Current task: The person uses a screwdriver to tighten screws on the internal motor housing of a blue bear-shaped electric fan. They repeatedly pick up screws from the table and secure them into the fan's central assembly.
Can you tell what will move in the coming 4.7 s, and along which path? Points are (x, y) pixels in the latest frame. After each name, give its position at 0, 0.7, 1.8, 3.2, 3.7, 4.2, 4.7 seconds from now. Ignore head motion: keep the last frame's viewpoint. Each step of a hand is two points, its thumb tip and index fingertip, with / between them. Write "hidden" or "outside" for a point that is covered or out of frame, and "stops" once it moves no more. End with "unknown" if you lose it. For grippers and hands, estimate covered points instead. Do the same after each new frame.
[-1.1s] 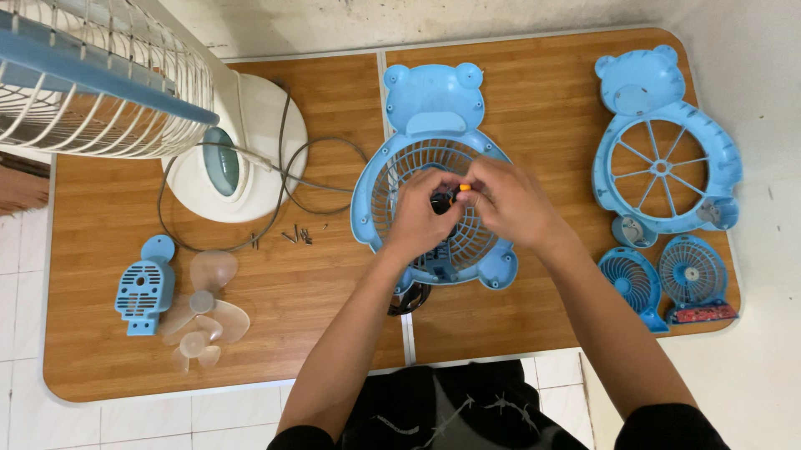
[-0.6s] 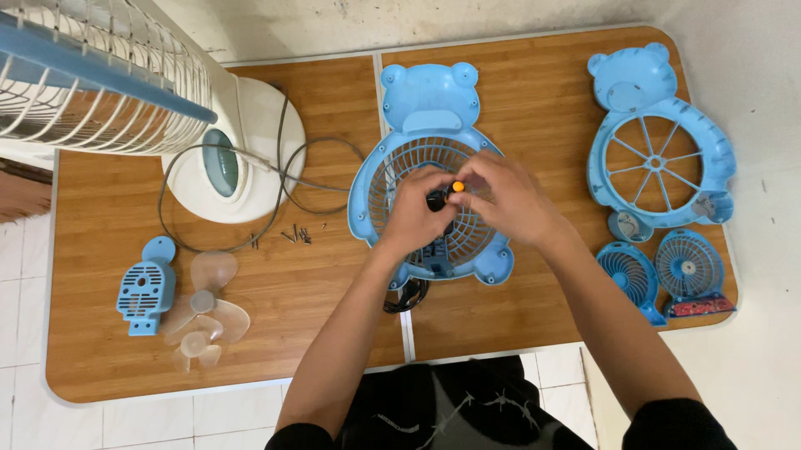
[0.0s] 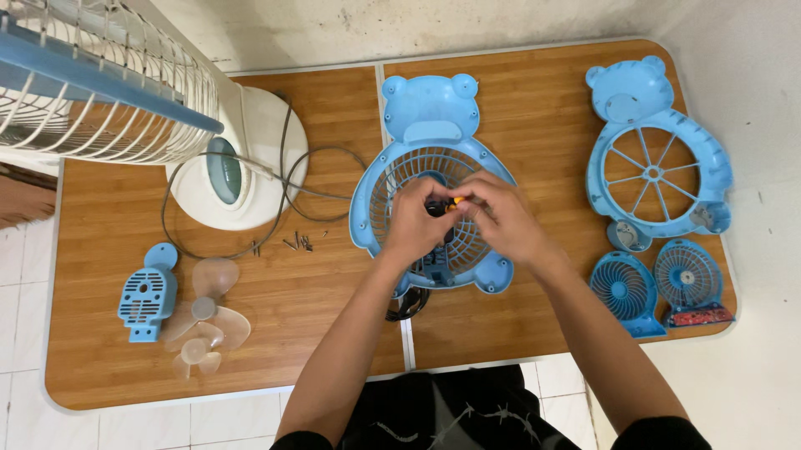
black and orange screwdriver: (454, 202) (455, 201) (457, 203) (422, 171) stops
left hand: (465, 209)/(448, 198) (459, 208)/(448, 199) (459, 210)/(448, 198) (424, 181)/(421, 159) (428, 176)/(422, 159) (427, 178)/(424, 162) (419, 179)/(426, 159)
right hand: (460, 207)/(454, 194) (457, 203)/(457, 193) (457, 203)/(458, 192) (429, 180)/(421, 163) (426, 175)/(418, 160) (427, 175)/(422, 164) (422, 174)/(427, 163)

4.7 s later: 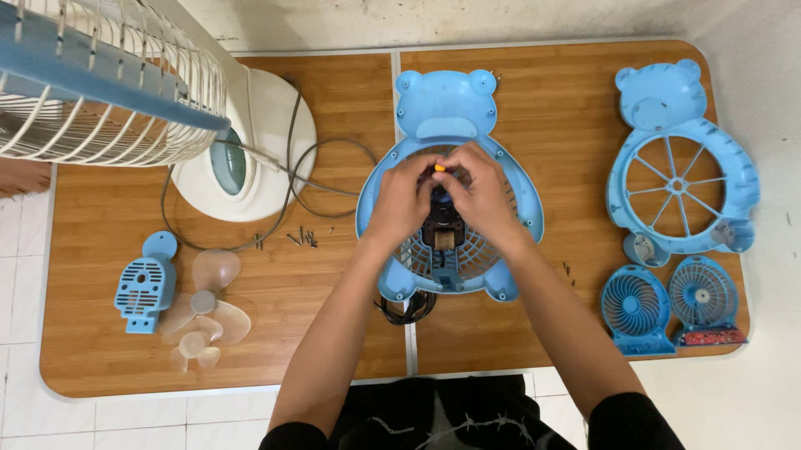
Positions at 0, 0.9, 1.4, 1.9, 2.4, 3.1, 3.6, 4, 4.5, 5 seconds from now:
black and orange screwdriver: (439, 170) (429, 193) (429, 193) (379, 183) (358, 205) (346, 199) (320, 236) (240, 290) (206, 314) (214, 304)
blue bear-shaped fan housing with motor: (449, 188) (453, 184) (453, 184) (448, 186) (453, 184) (440, 172) (425, 193) (420, 203) stops
large translucent fan blade: (203, 301) (203, 301) (203, 301) (203, 301) (203, 301) (203, 301) (203, 301) (203, 301) (227, 309) (234, 290)
left hand: (432, 179)/(441, 158) (431, 203)/(429, 177) (431, 206)/(429, 179) (395, 198)/(385, 166) (375, 207)/(356, 194) (367, 200)/(346, 188) (338, 228)/(321, 236) (255, 281)/(238, 279) (221, 327)/(200, 304) (232, 308)/(208, 290)
right hand: (437, 173)/(443, 162) (444, 212)/(456, 207) (449, 213)/(450, 208) (453, 231)/(454, 193) (449, 218)/(449, 202) (438, 211)/(440, 191) (370, 233)/(366, 217) (280, 283)/(270, 270) (237, 316)/(239, 304) (260, 302)/(265, 293)

